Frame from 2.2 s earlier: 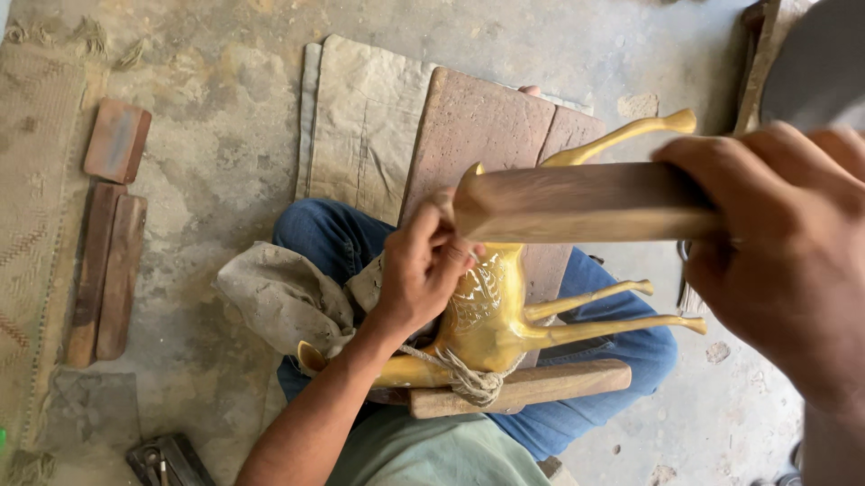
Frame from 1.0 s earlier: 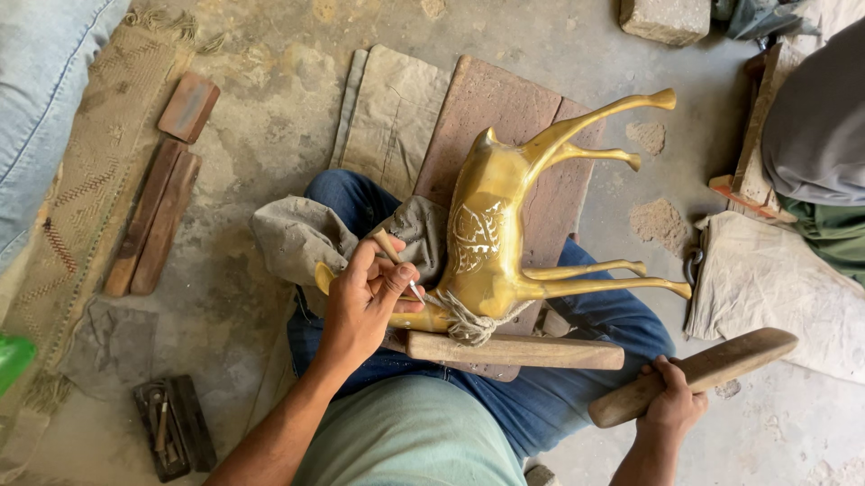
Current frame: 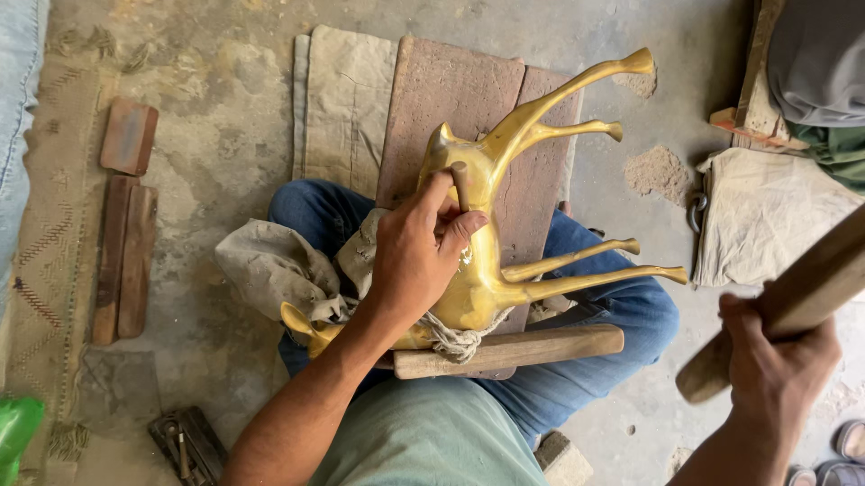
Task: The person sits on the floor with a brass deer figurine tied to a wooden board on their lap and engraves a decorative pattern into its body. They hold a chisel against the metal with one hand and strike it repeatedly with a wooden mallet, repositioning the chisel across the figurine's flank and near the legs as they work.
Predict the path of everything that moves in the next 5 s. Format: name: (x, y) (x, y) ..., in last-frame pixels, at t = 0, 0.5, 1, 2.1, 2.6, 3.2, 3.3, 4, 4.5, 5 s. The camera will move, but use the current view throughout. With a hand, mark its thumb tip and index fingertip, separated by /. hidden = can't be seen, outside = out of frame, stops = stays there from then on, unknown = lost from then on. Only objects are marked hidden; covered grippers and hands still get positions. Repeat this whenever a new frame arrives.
wooden mallet bat: (791, 300) (635, 140) (598, 150) (610, 265) (634, 390) (598, 349) (653, 332) (609, 202) (549, 181) (565, 193)
small engraving chisel: (462, 196) (471, 202) (469, 212) (497, 244) (532, 296) (529, 284) (520, 264) (450, 211) (458, 217) (444, 230)
left hand: (487, 213)/(463, 196) (490, 224)/(468, 202) (489, 234)/(464, 221) (495, 257)/(517, 230) (508, 277)/(549, 281) (498, 264)/(539, 267) (497, 257)/(543, 248) (469, 225)/(453, 211) (476, 229)/(458, 215) (479, 237)/(462, 217)
right hand: (734, 303)/(763, 294) (670, 184)/(697, 127) (662, 177)/(656, 126) (664, 307)/(678, 259) (579, 391)/(627, 378) (592, 380)/(627, 360) (597, 354)/(637, 344) (634, 250)/(667, 189) (637, 202)/(621, 155) (648, 197)/(620, 150)

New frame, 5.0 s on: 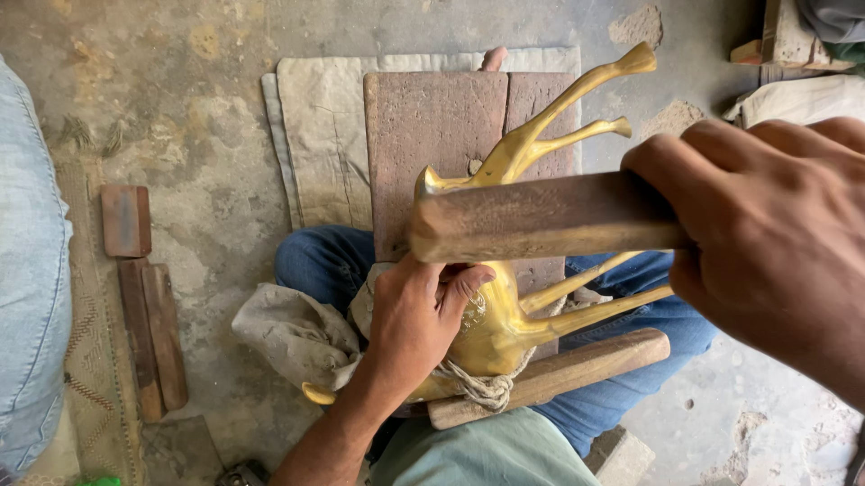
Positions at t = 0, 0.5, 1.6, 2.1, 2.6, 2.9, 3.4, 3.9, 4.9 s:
wooden mallet bat: (578, 216) (596, 222) (620, 362) (663, 381) (653, 302) (685, 240) (659, 177) (459, 158) (566, 181)
small engraving chisel: (454, 270) (459, 266) (540, 309) (542, 317) (504, 269) (438, 263) (439, 241) (443, 249) (461, 253)
left hand: (492, 273)/(471, 252) (496, 280)/(474, 244) (501, 291)/(553, 294) (515, 302)/(561, 305) (502, 284)/(519, 250) (465, 269)/(445, 255) (469, 255)/(445, 246) (474, 265)/(458, 257) (484, 266)/(465, 256)
right hand: (675, 208)/(634, 161) (696, 237)/(672, 185) (635, 397)/(666, 374) (623, 393)/(671, 380) (669, 342)/(697, 306) (748, 289)/(758, 223) (711, 220)/(721, 140) (590, 162)/(546, 102) (669, 181)/(612, 123)

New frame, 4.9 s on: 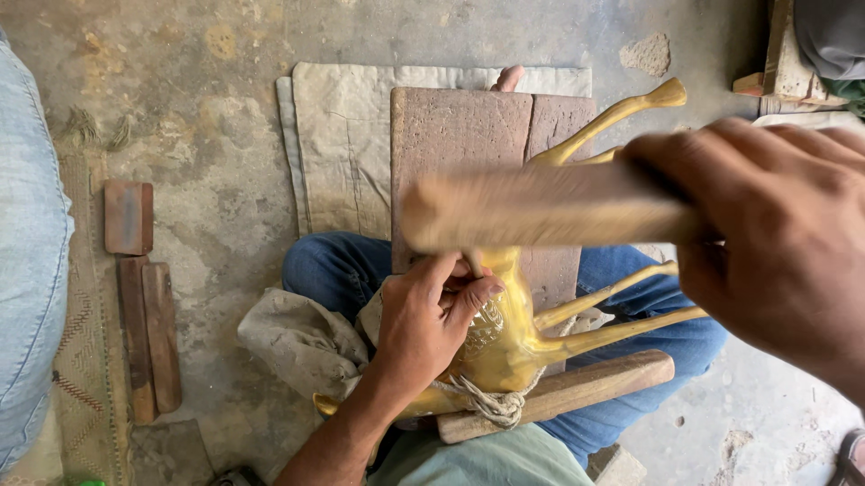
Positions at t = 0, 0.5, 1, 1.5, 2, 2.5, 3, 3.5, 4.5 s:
wooden mallet bat: (588, 205) (639, 240) (692, 318) (760, 391) (728, 329) (725, 253) (673, 195) (401, 238) (453, 207)
small engraving chisel: (477, 269) (497, 274) (550, 289) (565, 320) (555, 286) (458, 261) (434, 275) (444, 281) (456, 270)
left hand: (499, 282)/(480, 272) (516, 292)/(497, 259) (531, 286)/(567, 275) (535, 301)/(593, 300) (530, 284)/(561, 276) (484, 270)/(468, 259) (469, 275)/(451, 277) (470, 283)/(457, 279) (483, 277)/(468, 270)
right hand: (690, 211)/(638, 152) (723, 261)/(700, 192) (727, 369)/(753, 323) (669, 387)/(722, 372) (691, 347)/(736, 327) (735, 301)/(739, 236) (702, 242)/(698, 172) (526, 183)/(478, 149) (583, 175)/(531, 140)

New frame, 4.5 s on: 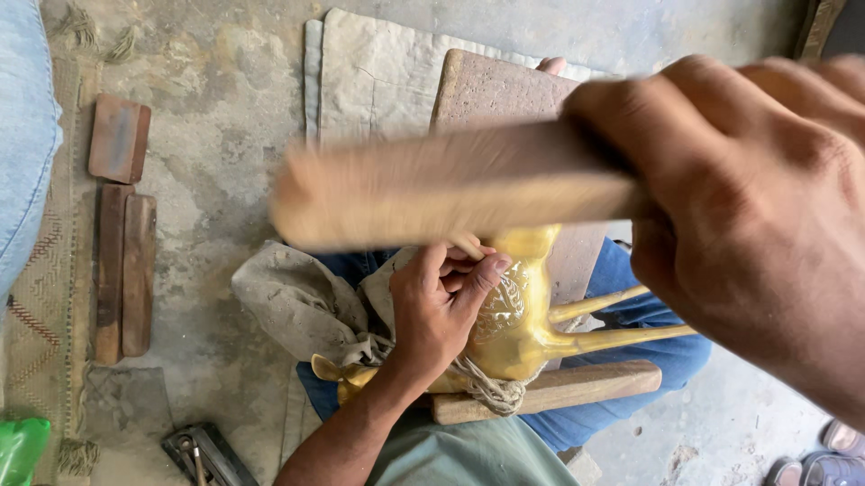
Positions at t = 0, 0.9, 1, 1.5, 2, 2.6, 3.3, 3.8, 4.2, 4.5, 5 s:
wooden mallet bat: (500, 182) (764, 333) (665, 343) (678, 339) (711, 351) (799, 282) (615, 229) (504, 220) (623, 191) (680, 140) (671, 221)
small engraving chisel: (473, 251) (565, 281) (568, 296) (558, 274) (496, 222) (550, 229) (499, 240) (506, 234) (512, 229) (538, 222) (561, 235)
left hand: (501, 262)/(485, 254) (540, 269)/(577, 266) (543, 273)/(584, 275) (533, 265)/(573, 256) (516, 239)/(506, 210) (551, 259)/(565, 209) (517, 247)/(498, 234) (488, 265)/(477, 261) (533, 251)/(515, 221) (546, 252)/(536, 214) (555, 263)/(556, 233)
right hand: (644, 171)/(601, 125) (707, 349)/(773, 329) (682, 380)/(718, 351) (682, 377)/(724, 361) (641, 384)/(686, 358) (690, 345)/(753, 331) (745, 282)/(717, 187) (692, 253)/(687, 159) (727, 237)/(713, 160) (693, 246)/(729, 168) (677, 302)/(710, 246)

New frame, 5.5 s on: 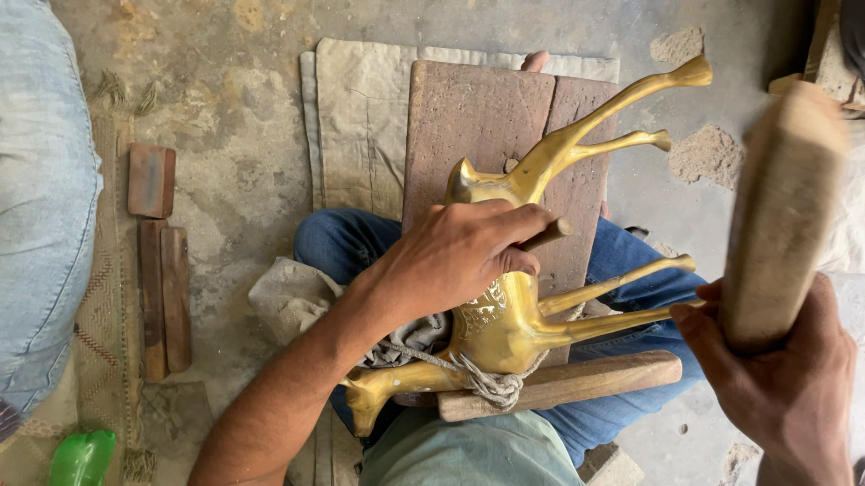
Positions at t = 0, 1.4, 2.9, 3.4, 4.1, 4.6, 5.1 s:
wooden mallet bat: (780, 229) (478, 132) (585, 322) (724, 370) (701, 374) (705, 349) (701, 300)
small engraving chisel: (538, 239) (457, 237) (501, 257) (269, 311) (329, 357) (404, 412) (522, 438)
brass deer figurine: (495, 283) (495, 283) (495, 283) (495, 283) (497, 287) (526, 289) (509, 294)
left hand: (541, 266)/(545, 224) (483, 246)/(465, 243) (494, 260)/(515, 252) (290, 317)/(283, 303) (349, 353)/(347, 341) (425, 409)/(420, 392) (503, 465)/(501, 435)
right hand: (691, 307)/(752, 282) (619, 214)/(637, 162) (597, 380)/(631, 348) (672, 358)/(691, 363) (647, 361)/(667, 363) (636, 368)/(652, 339) (628, 345)/(652, 317)

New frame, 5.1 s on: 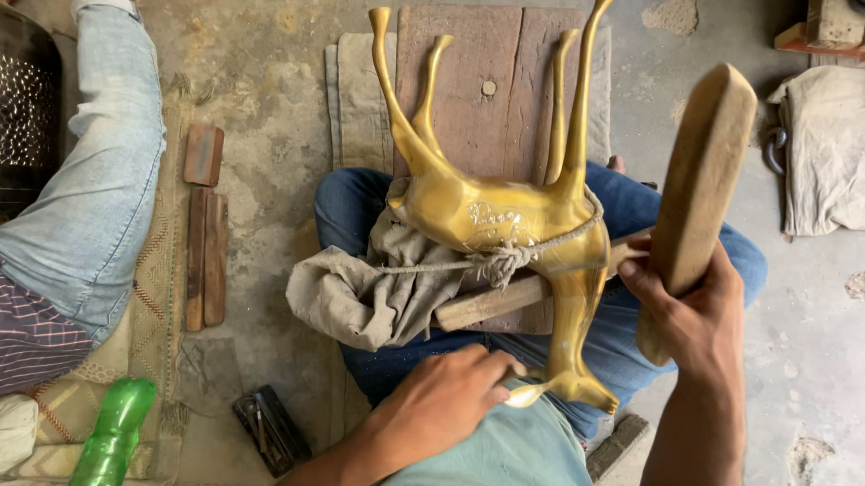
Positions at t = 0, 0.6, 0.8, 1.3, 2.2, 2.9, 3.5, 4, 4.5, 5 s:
wooden mallet bat: (696, 209) (783, 277) (789, 212) (633, 127) (709, 216) (728, 200) (704, 227) (666, 227) (659, 239) (655, 223)
small engraving chisel: (524, 374) (477, 169) (479, 168) (502, 180) (521, 175) (533, 197) (519, 206) (514, 199) (509, 201) (508, 202)
left hand: (504, 399)/(503, 371) (499, 188)/(481, 159) (504, 181)/(478, 162) (519, 202)/(500, 172) (534, 202)/(529, 177) (531, 230)/(541, 188) (511, 235)/(521, 194) (516, 225)/(528, 188) (510, 226)/(522, 191) (505, 229)/(512, 191)
right hand: (626, 266)/(651, 239) (684, 311)/(727, 294) (702, 272)/(751, 249) (716, 146)/(687, 84) (771, 236)/(736, 172) (745, 248)/(733, 187) (717, 254)/(730, 195) (720, 248)/(718, 189) (725, 262)/(703, 213) (714, 245)/(695, 190)

